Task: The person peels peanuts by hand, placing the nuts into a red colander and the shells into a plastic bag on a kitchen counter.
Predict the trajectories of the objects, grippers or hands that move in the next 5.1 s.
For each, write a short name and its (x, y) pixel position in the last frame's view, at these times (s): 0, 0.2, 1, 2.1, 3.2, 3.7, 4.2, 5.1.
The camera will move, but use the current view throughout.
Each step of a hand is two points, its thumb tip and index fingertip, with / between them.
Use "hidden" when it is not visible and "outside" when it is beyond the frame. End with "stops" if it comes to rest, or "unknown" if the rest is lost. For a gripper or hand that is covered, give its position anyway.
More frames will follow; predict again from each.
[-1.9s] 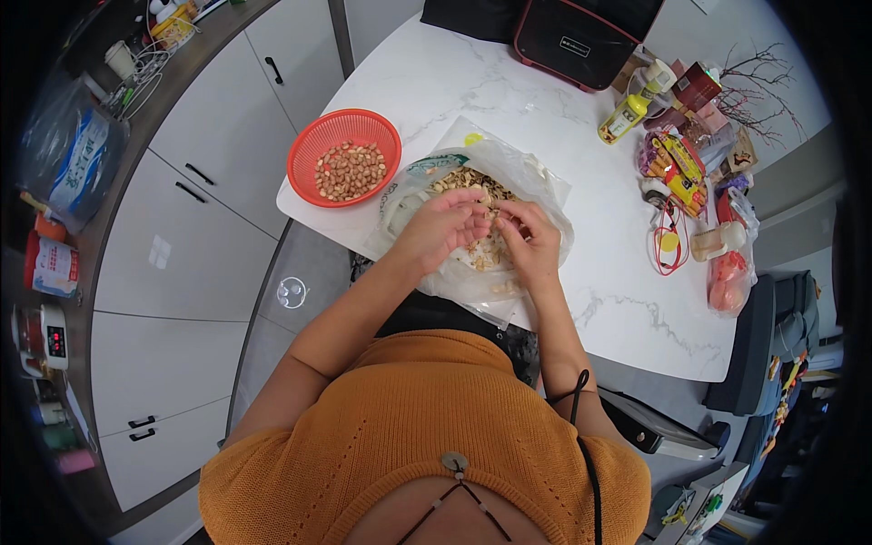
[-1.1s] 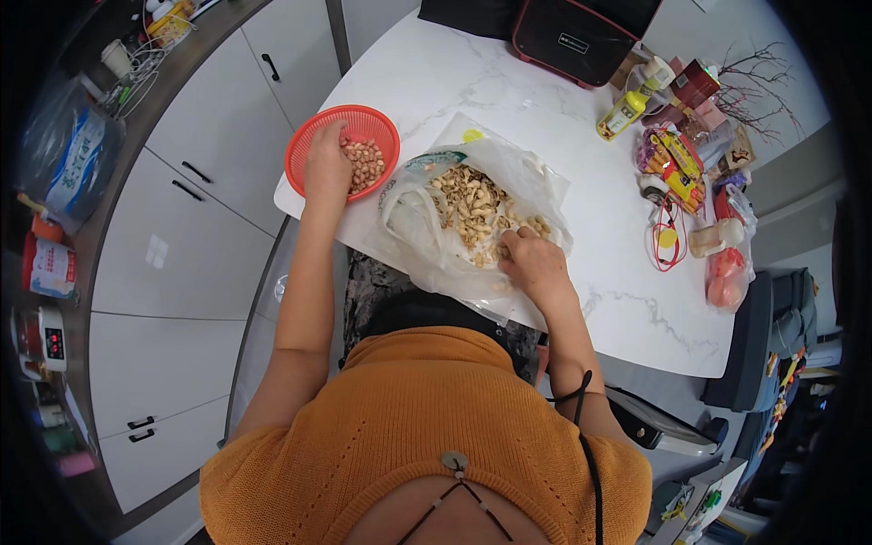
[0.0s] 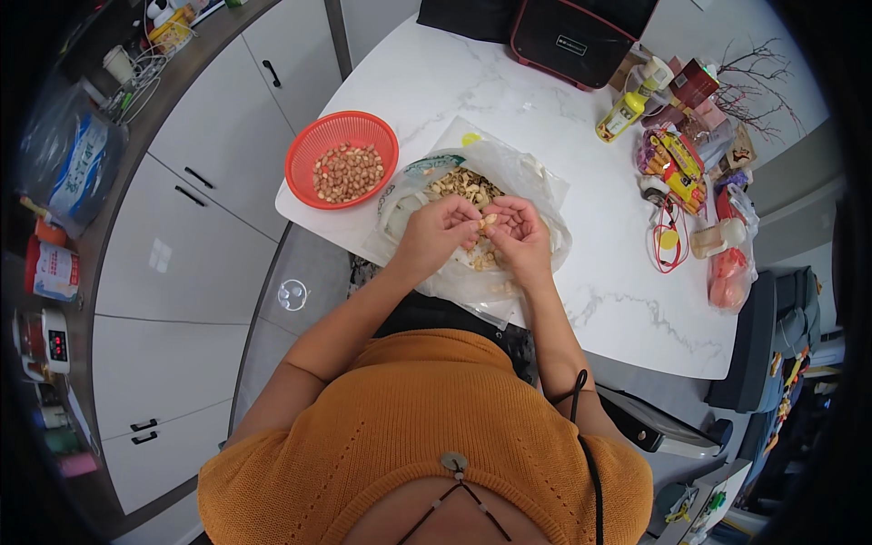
right hand: (487, 227)/(494, 202) (489, 226)/(493, 202) (502, 218)/(492, 233) (496, 224)/(489, 224) (492, 220)/(492, 218) (497, 215)/(495, 218) (490, 216)/(490, 210) (499, 214)/(497, 204)

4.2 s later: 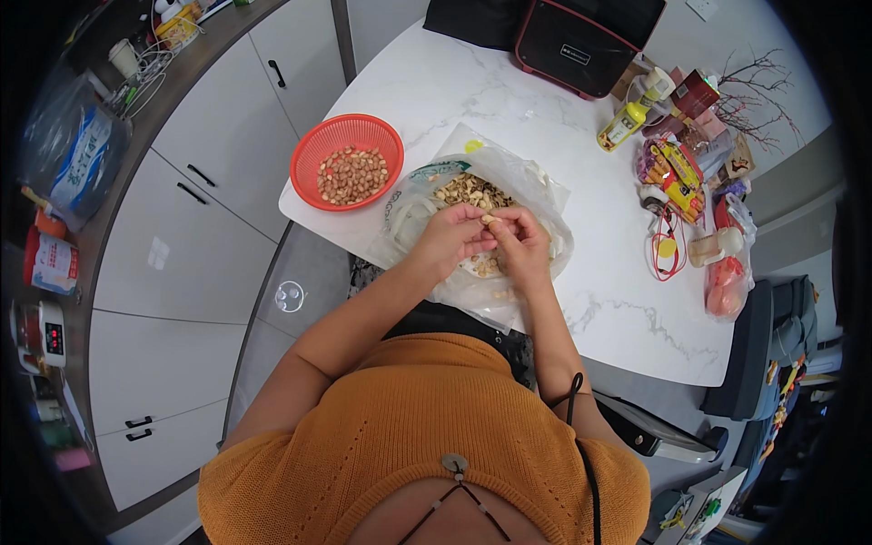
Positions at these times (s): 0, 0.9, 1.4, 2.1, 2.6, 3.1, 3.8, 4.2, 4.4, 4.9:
left hand: (482, 218)/(487, 215) (488, 221)/(492, 214) (494, 222)/(491, 230) (482, 217)/(486, 217) (479, 215)/(483, 214) (422, 156)/(428, 148) (394, 158)/(395, 151) (467, 224)/(472, 212) (469, 225)/(473, 213) (476, 231)/(477, 224)
right hand: (493, 221)/(493, 216) (502, 220)/(500, 210) (501, 223)/(503, 217) (494, 224)/(494, 212) (493, 226)/(494, 210) (508, 254)/(512, 243) (494, 242)/(494, 235) (491, 231)/(492, 215) (490, 233)/(492, 219) (489, 235)/(496, 223)

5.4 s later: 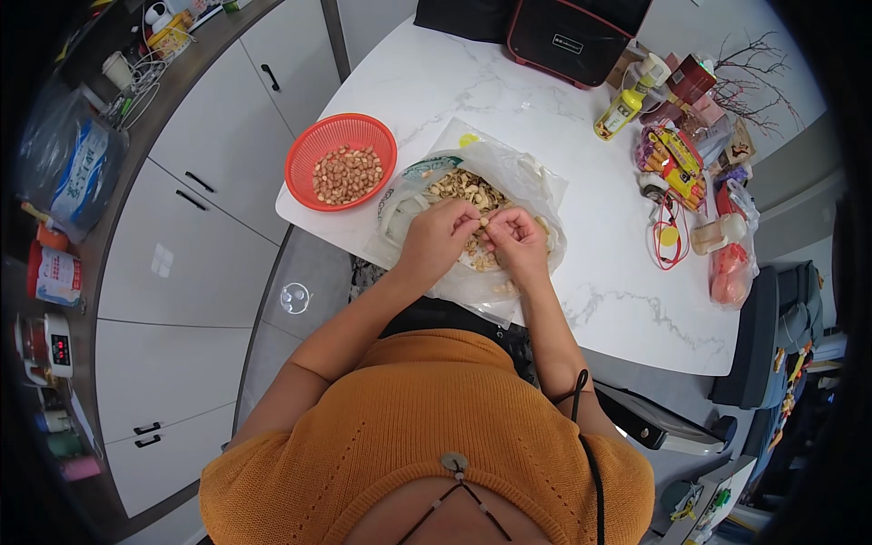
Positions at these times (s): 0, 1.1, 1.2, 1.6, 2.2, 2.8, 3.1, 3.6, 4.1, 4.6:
peanut in shell: (484, 222) (489, 220) (488, 220) (486, 219) (485, 217) (481, 213) (485, 212) (489, 215) (487, 206) (481, 204)
left hand: (474, 223)/(472, 215) (477, 221)/(479, 214) (479, 222)/(482, 215) (481, 221)/(483, 218) (477, 219)/(481, 218) (478, 216)/(478, 215) (479, 211)/(478, 213) (476, 211)/(479, 207) (472, 207)/(480, 201) (471, 206)/(480, 195)
right hand: (489, 226)/(492, 217) (490, 225)/(501, 208) (489, 227)/(504, 211) (486, 226)/(495, 213) (486, 224)/(488, 224) (484, 217)/(482, 219) (489, 211)/(485, 215) stops

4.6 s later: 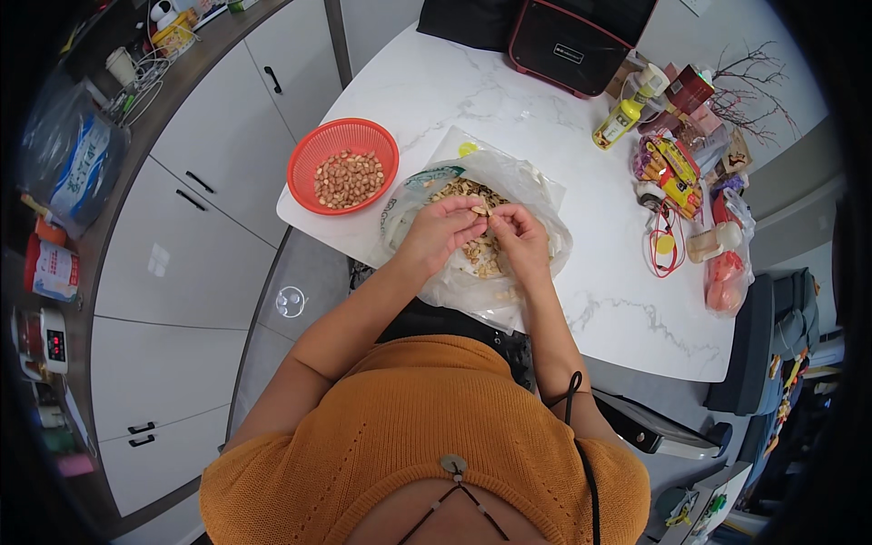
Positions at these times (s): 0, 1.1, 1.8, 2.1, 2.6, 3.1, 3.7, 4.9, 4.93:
left hand: (472, 212)/(480, 202) (377, 147)/(385, 138) (374, 155)/(377, 148) (445, 200)/(451, 192) (474, 229)/(477, 217) (477, 232)/(478, 227) (475, 227)/(478, 225) (477, 220)/(482, 229) (477, 220)/(482, 228)
right hand: (493, 218)/(492, 214) (513, 275)/(519, 265) (515, 237)/(515, 226) (507, 231)/(508, 221) (489, 228)/(489, 220) (489, 227)/(492, 221) (496, 224)/(498, 221) (490, 232)/(491, 222) (490, 231)/(492, 222)

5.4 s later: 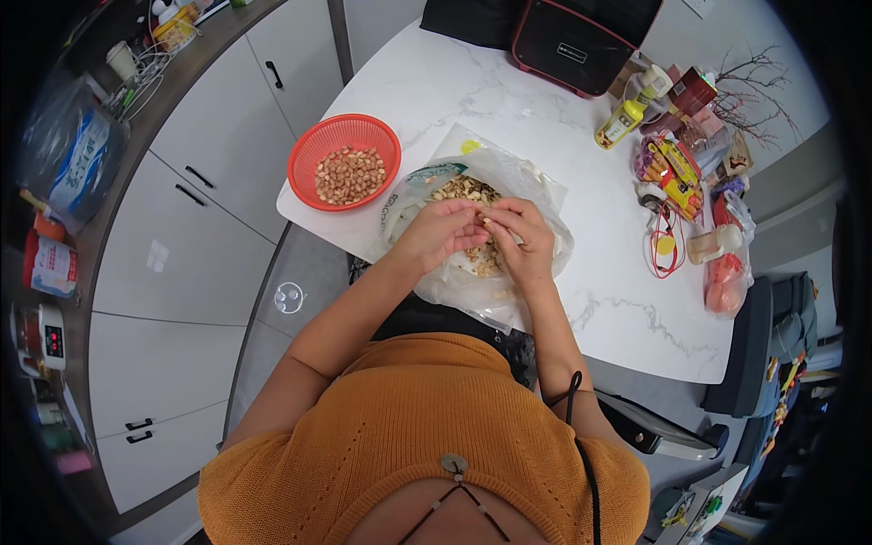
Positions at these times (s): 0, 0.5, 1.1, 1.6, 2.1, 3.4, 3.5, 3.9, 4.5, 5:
right hand: (490, 224)/(489, 209) (489, 228)/(486, 211) (489, 229)/(484, 212) (493, 223)/(493, 206) (487, 224)/(483, 212) (491, 219)/(494, 208) (490, 220)/(492, 208) (485, 223)/(484, 223) (490, 225)/(488, 227) (501, 220)/(495, 223)

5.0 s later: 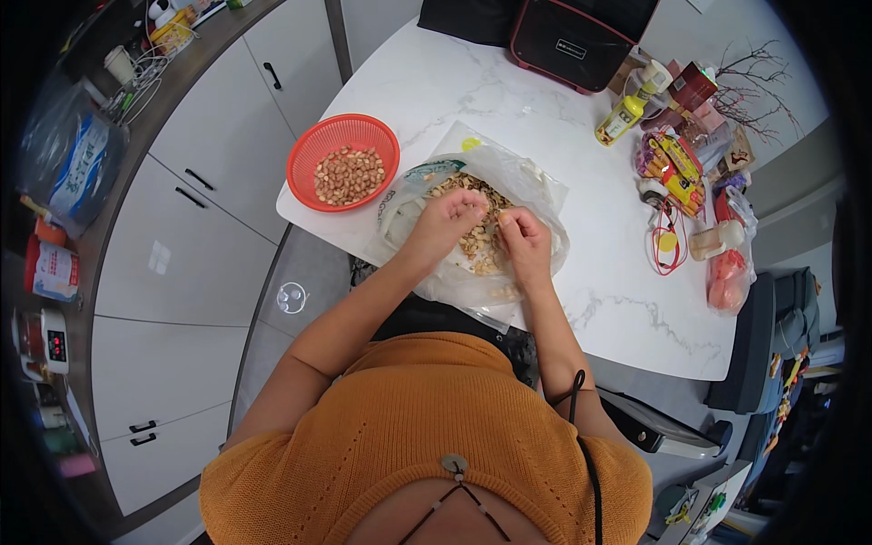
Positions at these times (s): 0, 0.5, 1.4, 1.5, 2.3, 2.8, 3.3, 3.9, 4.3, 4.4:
left hand: (483, 207)/(489, 204) (484, 217)/(483, 229) (484, 219)/(490, 225) (485, 218)/(492, 221) (482, 214)/(494, 208) (487, 219)/(494, 212) (485, 218)/(494, 209) (484, 220)/(489, 212) (480, 221)/(484, 213) (479, 218)/(482, 209)
right hand: (502, 219)/(496, 221) (497, 222)/(493, 213) (499, 217)/(492, 209) (498, 216)/(492, 206) (491, 218)/(488, 207) (498, 214)/(494, 211) (497, 213)/(494, 210) (500, 210)/(497, 206) stops

